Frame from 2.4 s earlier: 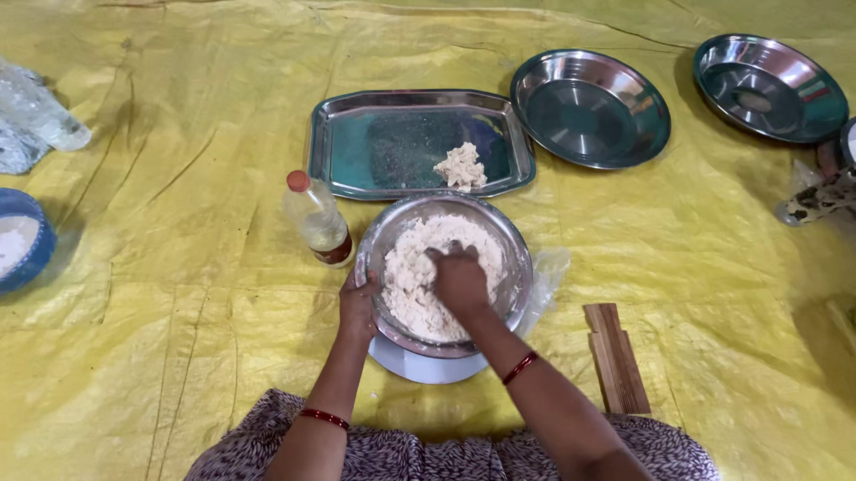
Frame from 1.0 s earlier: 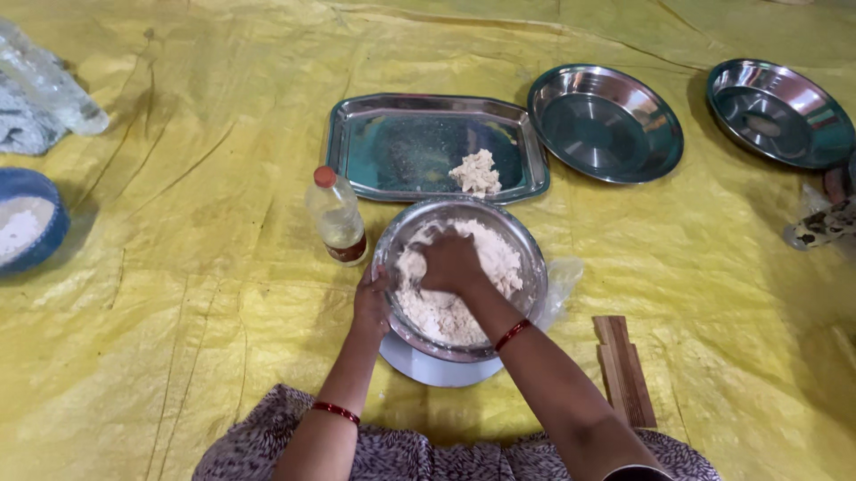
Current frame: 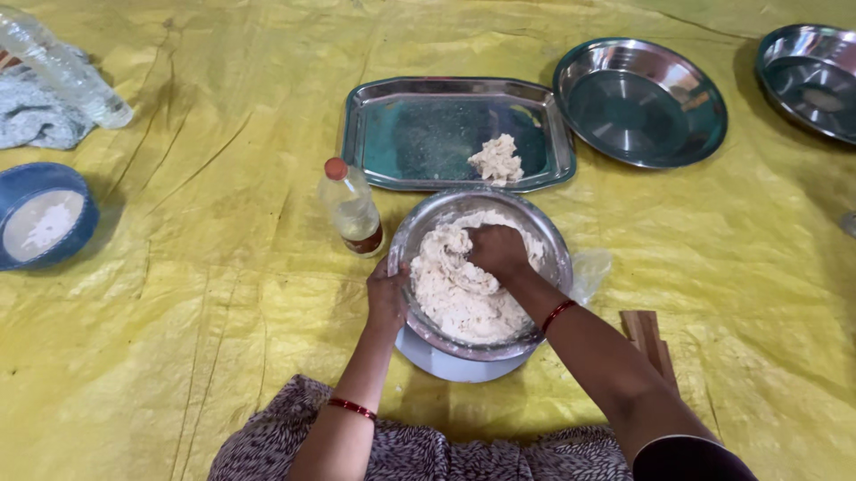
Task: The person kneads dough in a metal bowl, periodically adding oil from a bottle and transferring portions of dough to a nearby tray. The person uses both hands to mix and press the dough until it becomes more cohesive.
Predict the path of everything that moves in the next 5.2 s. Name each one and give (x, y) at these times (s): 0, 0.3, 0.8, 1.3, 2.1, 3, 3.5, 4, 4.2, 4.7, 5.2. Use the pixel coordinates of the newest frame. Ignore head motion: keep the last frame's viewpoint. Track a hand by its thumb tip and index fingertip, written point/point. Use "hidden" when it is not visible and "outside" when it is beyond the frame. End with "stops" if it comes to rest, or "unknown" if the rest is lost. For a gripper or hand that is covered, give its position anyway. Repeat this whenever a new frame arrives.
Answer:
left hand: (409, 261)/(405, 247) (411, 256)/(409, 242) (417, 252)/(415, 242) (412, 268)/(409, 249) (415, 262)/(414, 246) (409, 286)/(410, 250) (413, 283)/(411, 246) (409, 288)/(412, 255) (409, 285)/(408, 248) (409, 274)/(411, 241) (415, 278)/(413, 241)
right hand: (472, 250)/(466, 234) (483, 273)/(475, 252) (539, 277)/(493, 260) (456, 314)/(437, 290) (522, 306)/(512, 262) (479, 298)/(453, 272) (506, 324)/(516, 262) (453, 255)/(433, 245) (472, 288)/(449, 257) (485, 319)/(453, 309) (447, 261)/(430, 253)

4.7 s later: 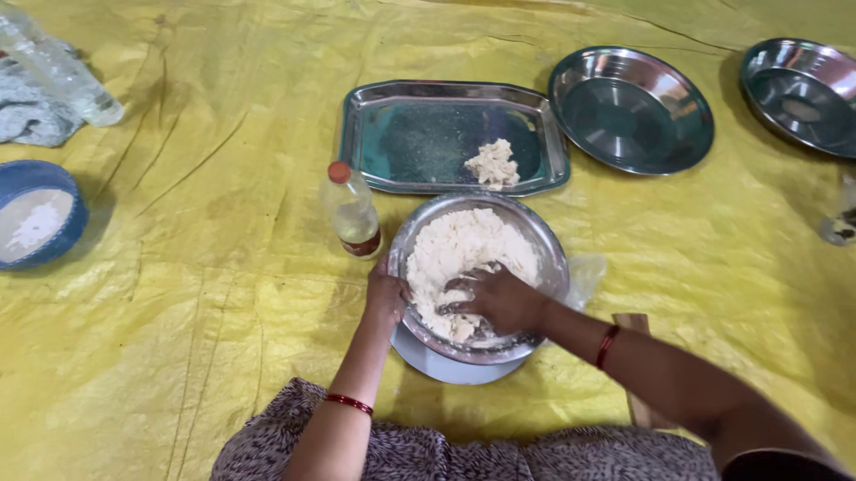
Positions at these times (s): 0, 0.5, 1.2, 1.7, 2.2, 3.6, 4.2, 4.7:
right hand: (478, 320)/(446, 311) (439, 263)/(422, 255) (453, 314)/(455, 276) (442, 296)/(441, 257) (479, 309)/(447, 280) (446, 312)/(431, 283) (502, 312)/(493, 289) (436, 284)/(447, 246)

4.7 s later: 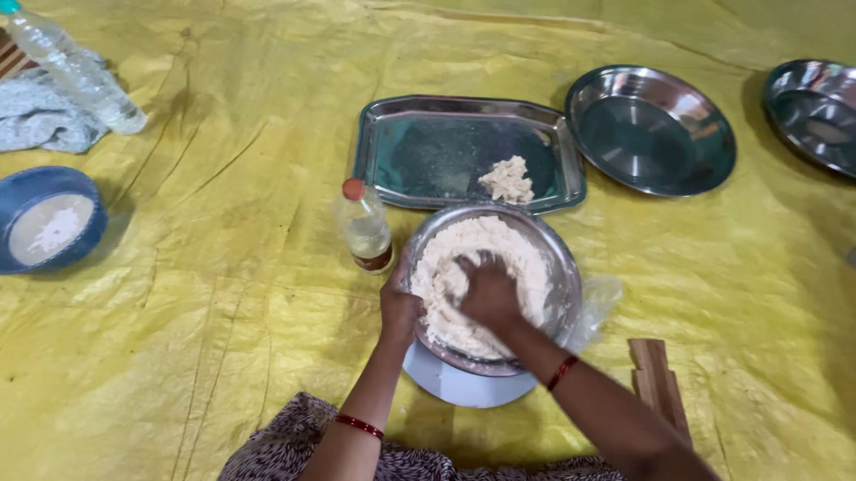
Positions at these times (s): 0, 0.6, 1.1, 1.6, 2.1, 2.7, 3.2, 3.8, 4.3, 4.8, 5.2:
smooth lump of pale dough: hidden (488, 305) (477, 279) (559, 166) (545, 177) stops
left hand: (419, 300)/(406, 248) (417, 293)/(401, 246) (412, 307)/(395, 256) (408, 316)/(391, 264) (417, 307)/(397, 255) (421, 292)/(405, 243) (419, 293)/(411, 253) (420, 292)/(416, 252) (411, 290)/(406, 251) (412, 288)/(406, 248) (404, 285)/(401, 253)
right hand: (447, 300)/(459, 261) (531, 309)/(492, 275) (484, 309)/(478, 262) (544, 159)/(575, 132) (514, 217)/(516, 200) (492, 293)/(480, 281) (471, 316)/(455, 280) (443, 320)/(433, 284) (518, 314)/(481, 272) (466, 268)/(462, 217) (530, 310)/(502, 265)

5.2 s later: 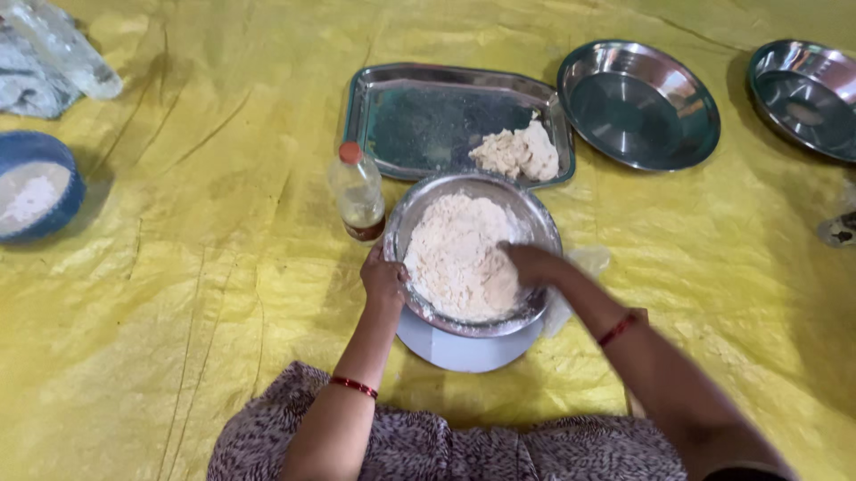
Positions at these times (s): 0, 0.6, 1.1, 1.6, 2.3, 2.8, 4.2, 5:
left hand: (397, 262)/(394, 229) (402, 261)/(398, 228) (394, 242)/(399, 222) (396, 233)/(399, 221) (398, 260)/(399, 230) (411, 265)/(409, 234) (351, 144)/(343, 135) (361, 139)/(351, 131)
right hand: (521, 286)/(495, 241) (495, 215)/(481, 209) (479, 199)/(461, 181) (489, 306)/(466, 305) (457, 296)/(431, 271) (491, 287)/(461, 243) (495, 241)/(506, 231) (497, 252)/(501, 229)

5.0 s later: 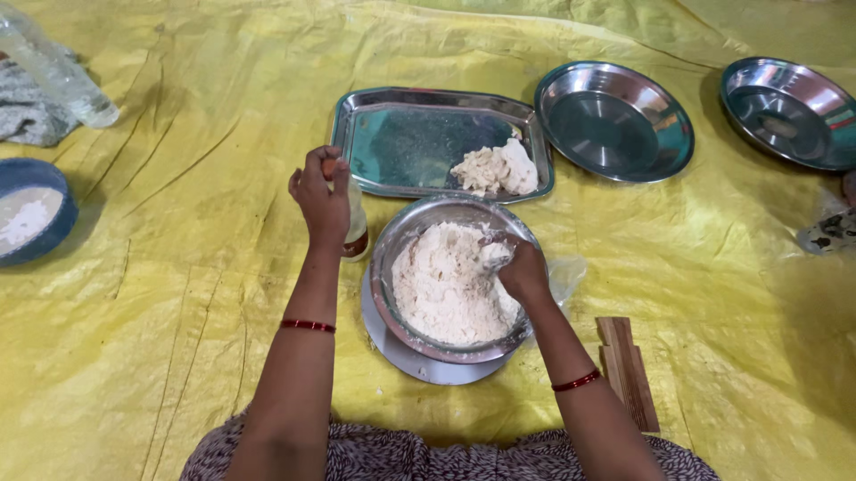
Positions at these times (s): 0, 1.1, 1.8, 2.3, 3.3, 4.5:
clear plastic bottle with red label: (346, 211) (346, 211) (346, 211) (341, 210) (358, 224) (360, 217)
red bottle cap: (330, 166) (332, 159) (310, 239) (296, 290) stops
left hand: (346, 161)/(336, 153) (328, 173)/(338, 145) (297, 273)/(293, 260) (379, 219)/(323, 186) (391, 232)/(418, 209) (376, 214)/(409, 184)
right hand: (484, 267)/(488, 245) (496, 270)/(504, 252) (508, 260)/(504, 260) (514, 271)/(504, 267) (477, 236)/(466, 229) (483, 269)/(471, 270)

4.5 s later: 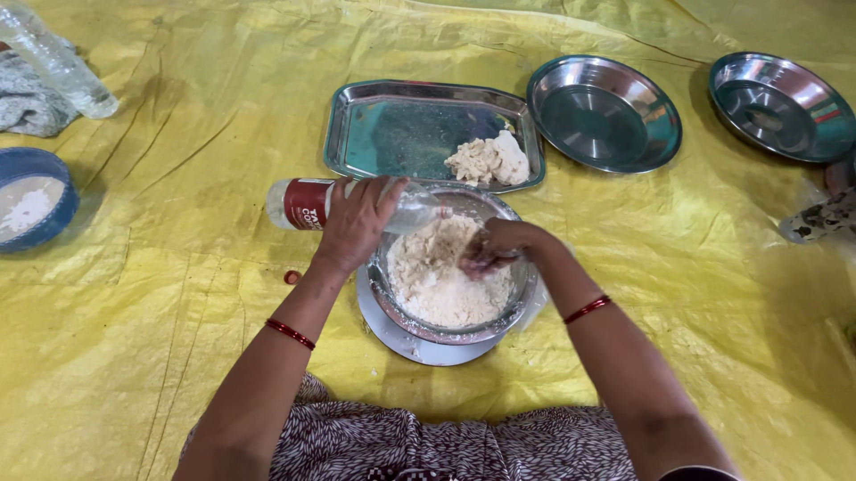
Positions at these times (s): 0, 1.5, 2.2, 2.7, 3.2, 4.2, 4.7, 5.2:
clear plastic bottle with red label: (354, 207) (362, 207) (319, 193) stops
red bottle cap: (292, 277) (292, 277) (292, 277) (292, 277) (293, 235) (296, 145) (303, 146) (303, 146)
left hand: (370, 204)/(402, 175) (391, 209)/(420, 179) (348, 190)/(294, 157) (332, 212)/(294, 163) (295, 259)/(294, 256) (303, 148)/(296, 140) (323, 213)/(312, 180) (400, 254)/(392, 233)
right hand: (475, 259)/(463, 260) (470, 209)/(465, 211) (507, 248)/(489, 241) (498, 257)/(496, 227) (486, 269)/(484, 263) (489, 272)/(488, 263) (484, 278)/(490, 255) (468, 250)/(468, 210)

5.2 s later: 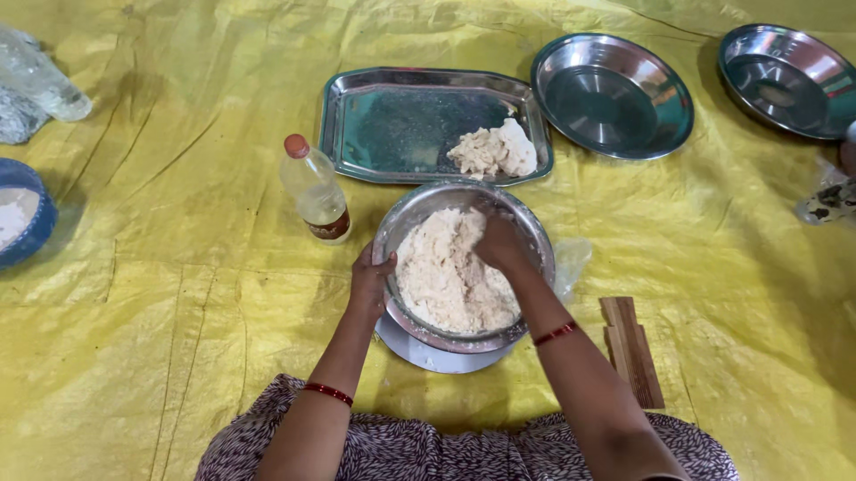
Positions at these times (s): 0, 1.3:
right hand: (470, 243)/(468, 202) (495, 252)/(462, 234)

